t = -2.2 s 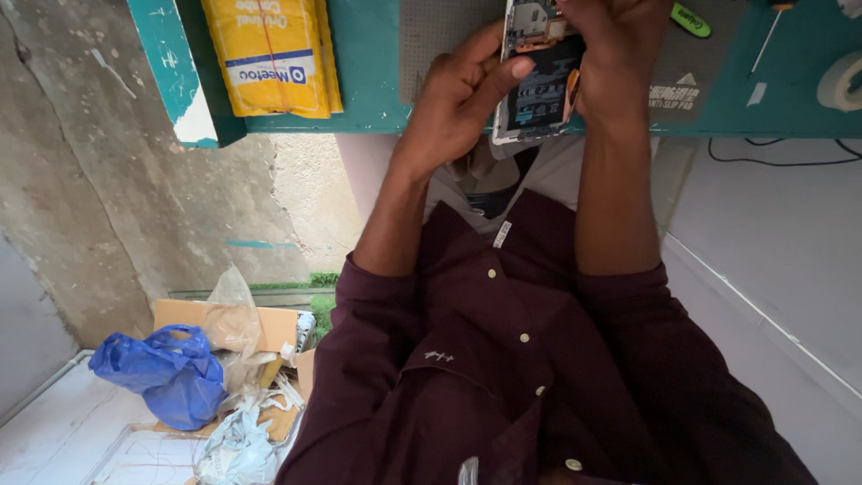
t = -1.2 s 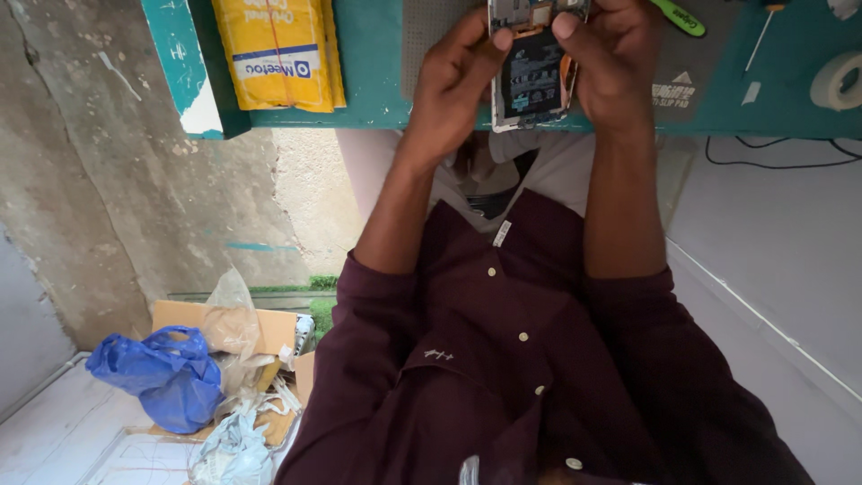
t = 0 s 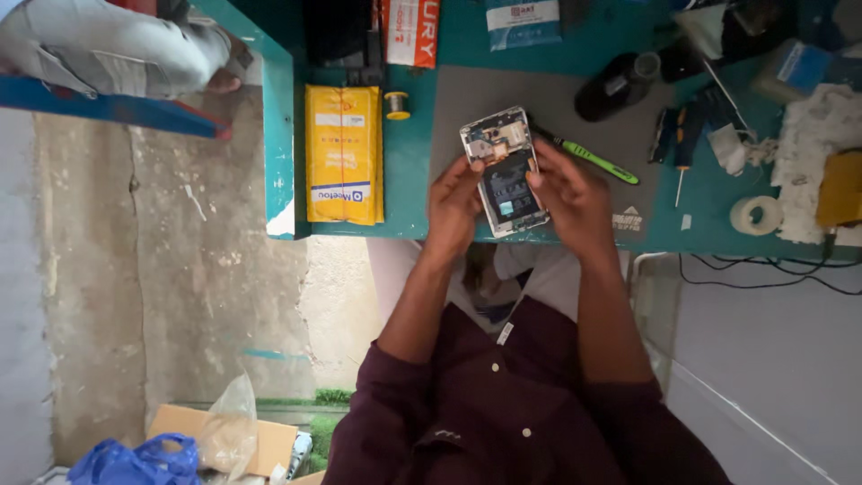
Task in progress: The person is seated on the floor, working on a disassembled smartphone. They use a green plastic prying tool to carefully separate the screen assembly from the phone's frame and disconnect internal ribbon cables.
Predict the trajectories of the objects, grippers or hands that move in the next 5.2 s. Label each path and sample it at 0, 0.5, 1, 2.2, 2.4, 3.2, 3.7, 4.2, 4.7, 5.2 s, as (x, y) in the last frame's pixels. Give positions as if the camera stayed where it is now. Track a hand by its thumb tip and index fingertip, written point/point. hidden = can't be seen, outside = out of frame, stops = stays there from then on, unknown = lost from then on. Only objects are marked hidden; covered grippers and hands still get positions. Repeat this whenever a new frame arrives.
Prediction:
disassembled white smartphone: (506, 171) (496, 163) (505, 165) (502, 179) (504, 180) (507, 185) (508, 185) (508, 186) (511, 188) (517, 191)
left hand: (477, 162)/(492, 149) (466, 157)/(483, 146) (476, 156)/(494, 148) (470, 170)/(484, 153) (473, 171)/(485, 156) (471, 175)/(484, 174) (472, 173)/(484, 175) (474, 175)/(484, 180) (478, 176)/(490, 178) (496, 179)/(509, 172)
right hand: (534, 175)/(538, 144) (529, 207)/(537, 184) (531, 209)/(539, 194) (521, 216)/(534, 207) (520, 217)/(535, 209) (526, 217)/(545, 209) (525, 214)/(536, 205) (525, 217)/(533, 210) (530, 217)/(540, 203) (545, 177)/(542, 175)

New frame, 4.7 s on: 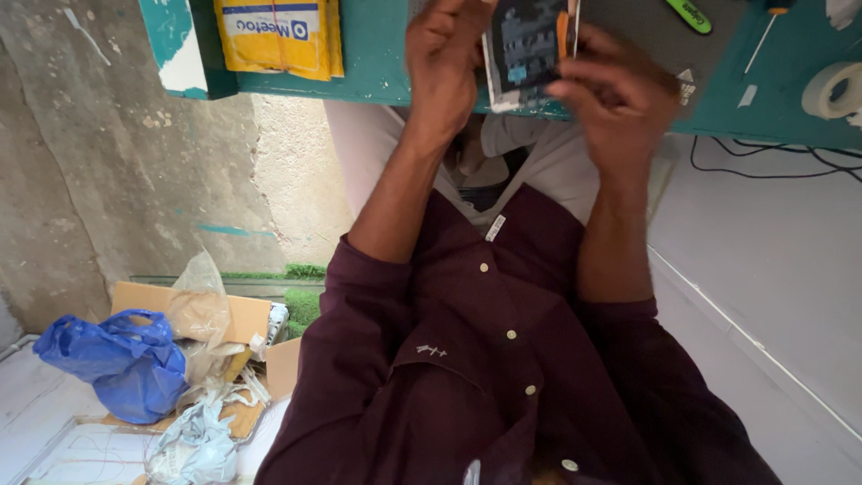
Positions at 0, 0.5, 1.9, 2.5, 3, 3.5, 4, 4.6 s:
left hand: (481, 4)/(499, 9) (511, 9)/outside (505, 7)/outside (507, 16)/(522, 19) (508, 9)/(503, 40) (511, 15)/(503, 53) (512, 16)/(507, 60) (506, 18)/(508, 49)
right hand: (553, 75)/(572, 52) (585, 7)/(581, 4) (579, 10)/outside (591, 13)/(604, 40) (586, 8)/(605, 34) (580, 10)/(593, 26) (579, 19)/(608, 50) (577, 23)/(604, 55)

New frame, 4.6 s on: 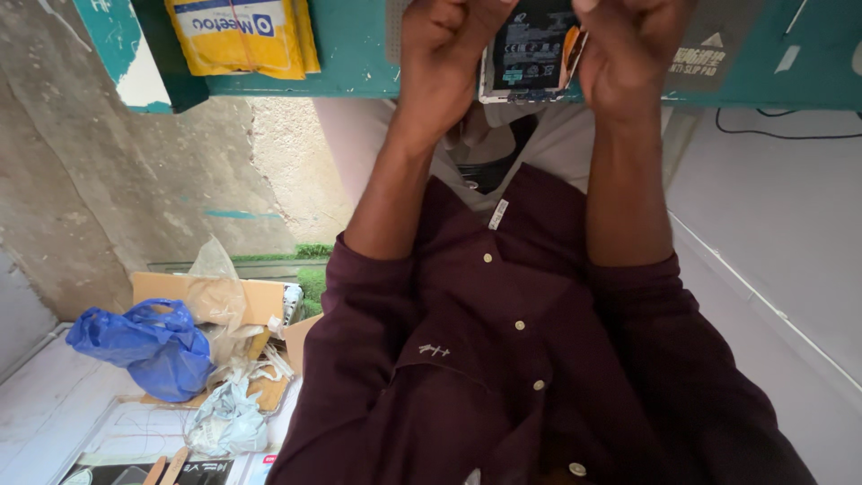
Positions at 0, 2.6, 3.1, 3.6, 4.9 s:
disassembled white smartphone: (537, 23) hidden outside outside outside

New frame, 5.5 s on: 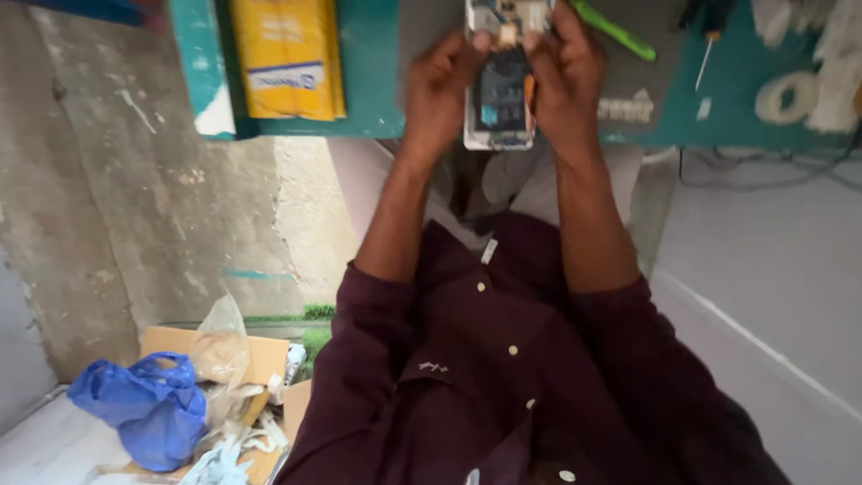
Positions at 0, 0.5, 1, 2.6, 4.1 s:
disassembled white smartphone: (504, 70) (505, 97) (506, 85) (507, 87) (505, 30)
left hand: (480, 46)/(500, 46) (483, 65)/(502, 61) (487, 61)/(506, 50) (476, 77)/(482, 79) (485, 30)/outside
right hand: (531, 42)/(530, 6) (532, 63)/(526, 47) (523, 58)/(526, 29) (538, 65)/(536, 54) (514, 98)/(509, 39)

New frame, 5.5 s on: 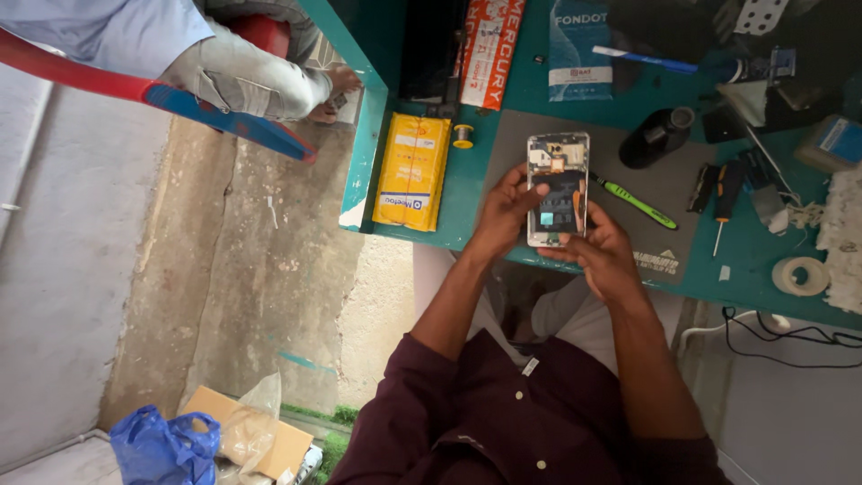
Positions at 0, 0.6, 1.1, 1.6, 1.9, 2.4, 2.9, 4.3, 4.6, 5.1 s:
disassembled white smartphone: (558, 190) (566, 232) (567, 241) (567, 241) (567, 242) (573, 240) (575, 241) (578, 239) (577, 242) (585, 230)
left hand: (544, 187)/(546, 164) (508, 236)/(533, 210) (569, 234)/(580, 233) (568, 233)/(568, 237) (569, 237)/(572, 239) (570, 242)/(572, 245) (568, 248)/(569, 252) (571, 249)/(573, 251) (569, 248)/(569, 253) (512, 218)/(550, 214)
right hand: (562, 235)/(563, 198) (613, 202)/(617, 197) (575, 199)/(576, 189) (571, 212)/(580, 213) (571, 217)/(584, 209) (579, 220)/(586, 205) (579, 228)/(580, 216) (578, 219)/(588, 203) (574, 222)/(583, 210) (637, 214)/(636, 211)

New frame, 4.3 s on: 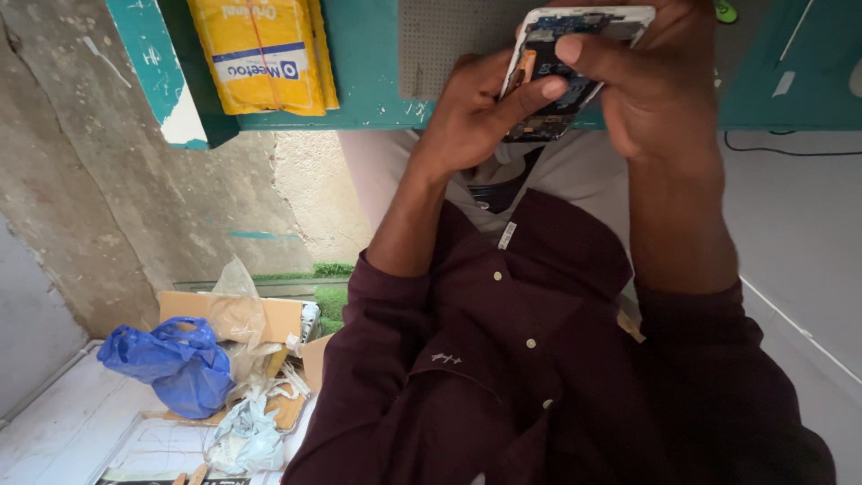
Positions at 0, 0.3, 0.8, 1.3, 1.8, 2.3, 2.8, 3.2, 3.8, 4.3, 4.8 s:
disassembled white smartphone: (566, 75) (563, 77) (578, 48) (506, 42) (517, 58) (509, 8) (511, 25) (509, 25) (509, 25) (506, 24) (513, 24)
left hand: (554, 88)/(557, 82) (550, 87)/(551, 87) (441, 63)/(511, 22) (494, 45)/outside (503, 54)/(506, 43) (516, 45)/outside (512, 55)/outside stops
right hand: (564, 46)/(584, 6) (556, 44)/(574, 14) outside (532, 106)/(529, 68) (557, 99)/(544, 63) (549, 88)/(542, 57) (532, 110)/(515, 91) (523, 114)/(507, 96) (524, 110)/(508, 96) stops

